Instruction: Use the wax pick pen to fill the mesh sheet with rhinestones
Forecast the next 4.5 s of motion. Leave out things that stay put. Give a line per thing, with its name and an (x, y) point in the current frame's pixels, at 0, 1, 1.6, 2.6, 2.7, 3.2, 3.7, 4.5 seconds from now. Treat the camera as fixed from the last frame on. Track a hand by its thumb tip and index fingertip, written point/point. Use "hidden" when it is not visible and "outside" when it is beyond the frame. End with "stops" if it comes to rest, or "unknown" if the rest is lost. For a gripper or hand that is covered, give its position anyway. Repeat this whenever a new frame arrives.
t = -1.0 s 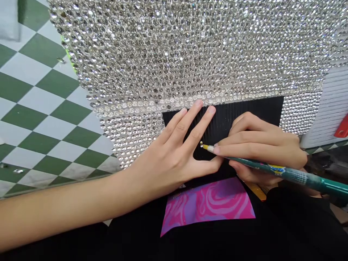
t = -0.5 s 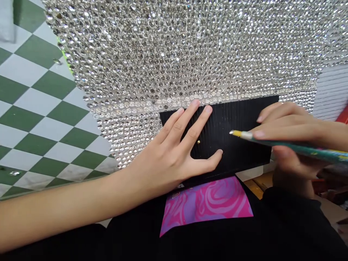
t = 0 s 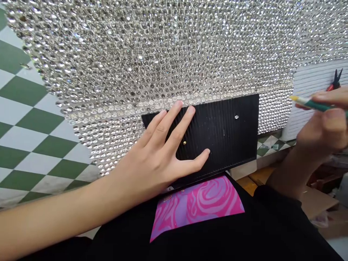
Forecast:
green wax pick pen: (292, 140) (314, 131) (298, 140) (328, 96) (330, 97) (273, 164) (259, 160) hidden
left hand: (177, 155)/(211, 150) (180, 154)/(214, 148) (180, 156)/(215, 150) (181, 157)/(210, 151) (181, 156)/(210, 151) (185, 159)/(211, 148) (184, 158)/(210, 149) (181, 158)/(213, 151)

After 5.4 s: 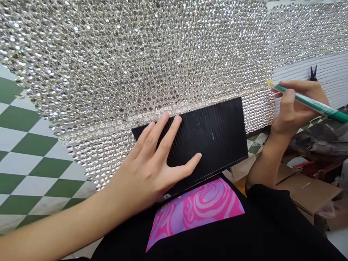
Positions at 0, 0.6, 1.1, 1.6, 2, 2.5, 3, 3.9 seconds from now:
green wax pick pen: (307, 102) (317, 106) (264, 156) (273, 159) (291, 159) (301, 119) hidden (224, 64)
black ridged tray: (196, 145) (196, 145) (196, 145) (207, 146) (213, 154) (111, 127) outside hidden
left hand: (175, 162)/(208, 153) (174, 162)/(200, 156) (176, 162)/(200, 155) (176, 160)/(200, 154) (158, 154)/(166, 123) outside outside unknown
right hand: (285, 89)/(283, 84) (302, 92)/(305, 81) (250, 152)/(254, 144) (252, 150)/(259, 147) (265, 155)/(274, 151) (278, 116)/(272, 103) unknown

